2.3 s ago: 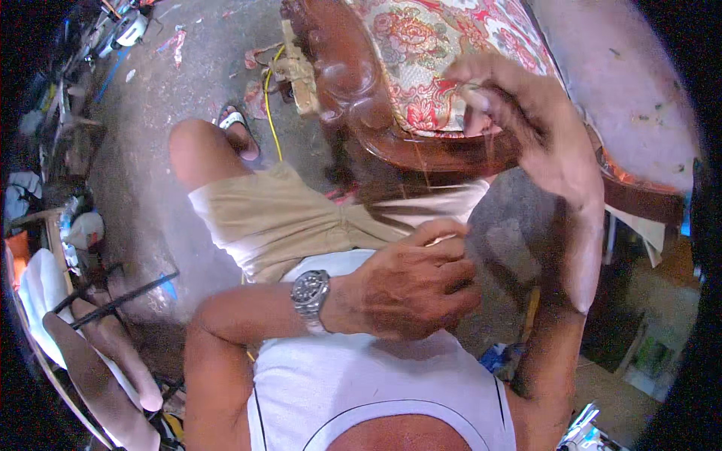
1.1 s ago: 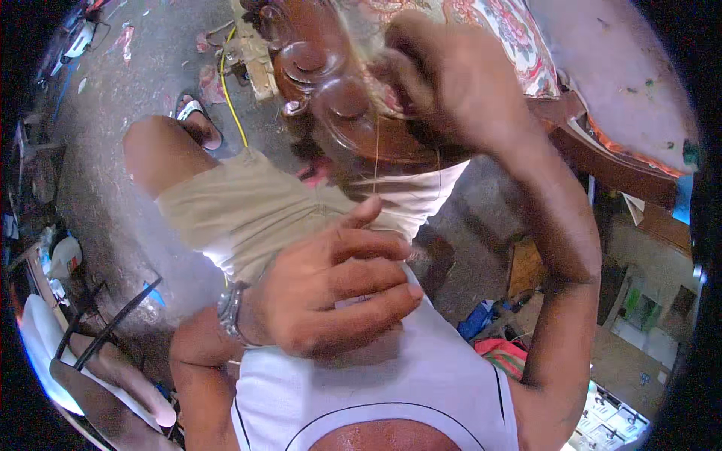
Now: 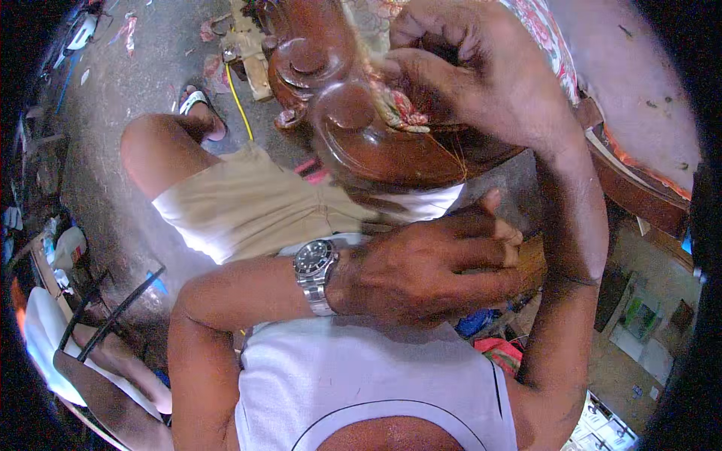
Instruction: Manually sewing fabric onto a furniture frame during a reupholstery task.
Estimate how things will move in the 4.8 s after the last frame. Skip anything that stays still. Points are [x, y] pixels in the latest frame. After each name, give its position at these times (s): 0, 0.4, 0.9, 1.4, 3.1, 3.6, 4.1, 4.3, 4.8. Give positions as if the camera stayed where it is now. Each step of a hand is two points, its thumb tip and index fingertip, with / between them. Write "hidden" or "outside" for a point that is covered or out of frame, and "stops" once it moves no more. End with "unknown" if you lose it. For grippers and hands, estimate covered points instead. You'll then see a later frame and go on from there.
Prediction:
tan sewing thread: [460, 163] [456, 162] [454, 164] [448, 154] [61, 228] outside [524, 302] [495, 311] [482, 314]
curved metal needle: [378, 59] [376, 58] hidden hidden hidden [622, 267] hidden hidden hidden
left hand: [470, 304]/[512, 284] [473, 300]/[506, 285] [465, 302]/[498, 291] [331, 415]/[362, 393] unknown
right hand: [404, 57]/[416, 51] [400, 62]/[410, 54] [400, 62]/[394, 63] [431, 52]/[402, 40] [411, 132]/[402, 108] [588, 269]/[570, 242] [633, 368]/[623, 380] [620, 360]/[610, 369] [606, 344]/[596, 348]

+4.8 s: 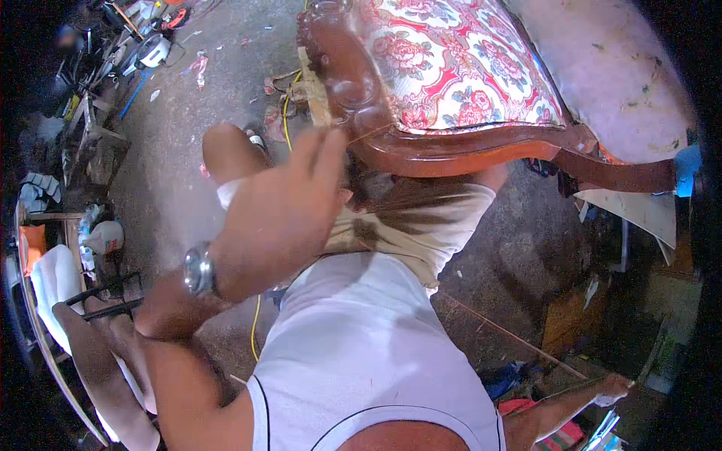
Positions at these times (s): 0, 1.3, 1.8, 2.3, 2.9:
tan sewing thread: [496, 327] hidden [539, 190] hidden hidden
curved metal needle: hidden hidden hidden [591, 229] outside
left hand: [343, 187]/[335, 149] [449, 237]/[453, 226] [460, 243]/[453, 241] [426, 236]/[401, 236] [403, 261]/[414, 274]
right hand: [636, 367]/[625, 377] [474, 41]/[477, 47] [615, 219]/[609, 241] [619, 237]/[599, 241] outside

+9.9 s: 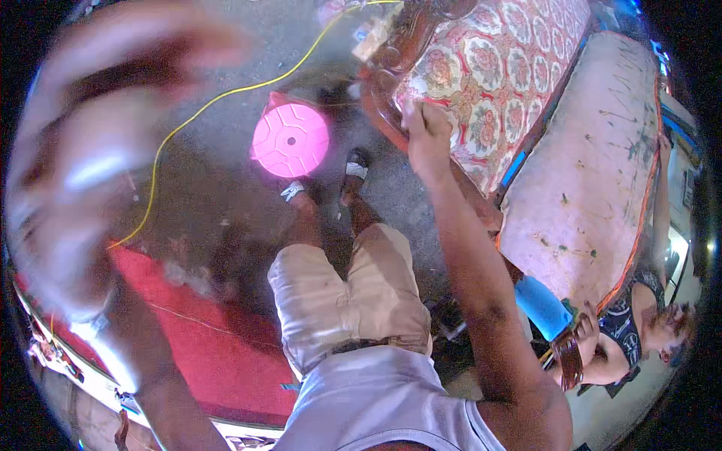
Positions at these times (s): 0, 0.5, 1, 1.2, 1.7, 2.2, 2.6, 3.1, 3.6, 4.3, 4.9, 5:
tan sewing thread: [333, 105] [373, 132] [395, 149] [401, 154] [399, 162] [405, 161] [399, 154] [403, 152] [425, 149] [431, 152] stops
curved metal needle: hidden hidden hidden hidden hidden hidden hidden [424, 99] [405, 95] [397, 90] stops
left hand: [90, 123]/[192, 36] [432, 205]/[451, 187] [403, 179]/[400, 173] [398, 197]/[396, 190] [398, 200]/[397, 192] [380, 200]/[379, 192] [349, 204]/[349, 202] [361, 233]/[360, 221] [455, 232]/[447, 203] [485, 213]/[475, 187] [478, 211]/[469, 187] [477, 211]/[469, 188]
right hand: [404, 108]/[401, 114] [607, 403]/[608, 387] [525, 95]/[524, 100] [413, 100]/[425, 100] [399, 102]/[413, 98] [396, 100]/[406, 98] [397, 99]/[403, 100] [443, 99]/[428, 96] [414, 91]/[413, 94] [403, 93]/[408, 88] stops

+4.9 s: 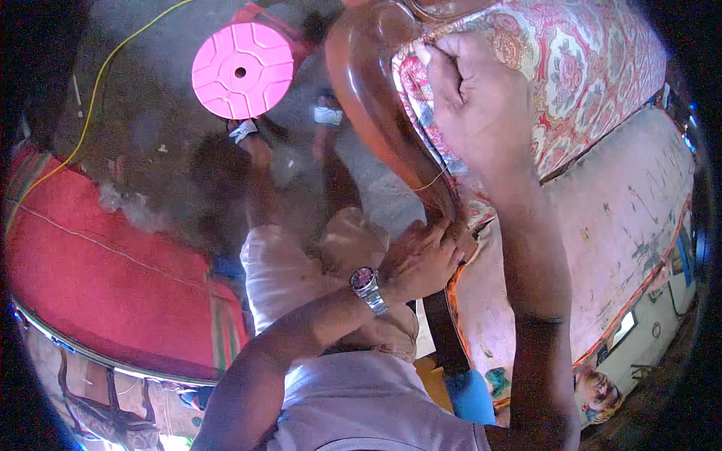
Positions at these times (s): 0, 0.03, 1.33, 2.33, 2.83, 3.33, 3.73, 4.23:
tan sewing thread: [429, 183] [429, 183] [403, 126] [398, 126] stops
curved metal needle: [415, 45] [414, 45] [407, 44] hidden hidden [398, 53] [406, 45] hidden
left hand: [456, 255]/[458, 218] [455, 255]/[457, 218] [480, 157]/[403, 84] [467, 163]/[410, 85] [452, 159]/[414, 86] [463, 165]/[404, 96] [469, 163]/[403, 91] [465, 163]/[405, 90]
right hand: [427, 53]/[443, 55] [427, 53]/[443, 56] [426, 43]/[423, 34] [427, 55]/[425, 43] [436, 59]/[413, 38] [425, 55]/[418, 42] [423, 52]/[424, 41] [416, 54]/[409, 41]

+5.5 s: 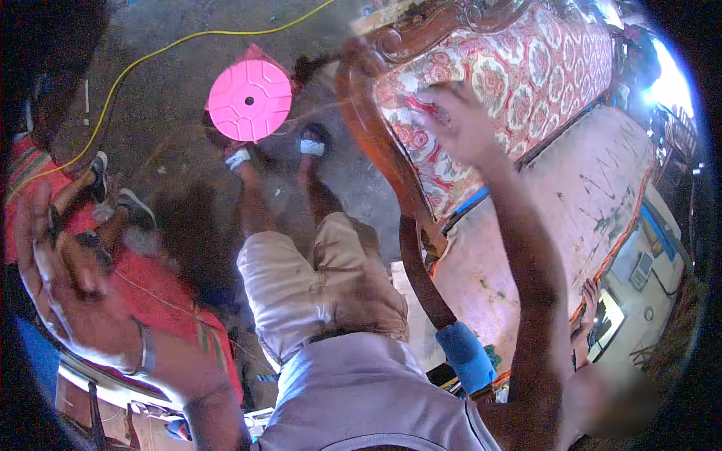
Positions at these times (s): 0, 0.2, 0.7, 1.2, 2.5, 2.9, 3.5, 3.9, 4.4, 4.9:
tan sewing thread: [186, 147] [186, 144] [189, 144] [195, 144] [464, 156] [431, 152] [386, 147] [384, 150] [380, 148] hidden
right hand: [430, 109]/[428, 90] [394, 120]/[391, 105] [389, 116]/[396, 95] [385, 111]/[385, 98] unknown

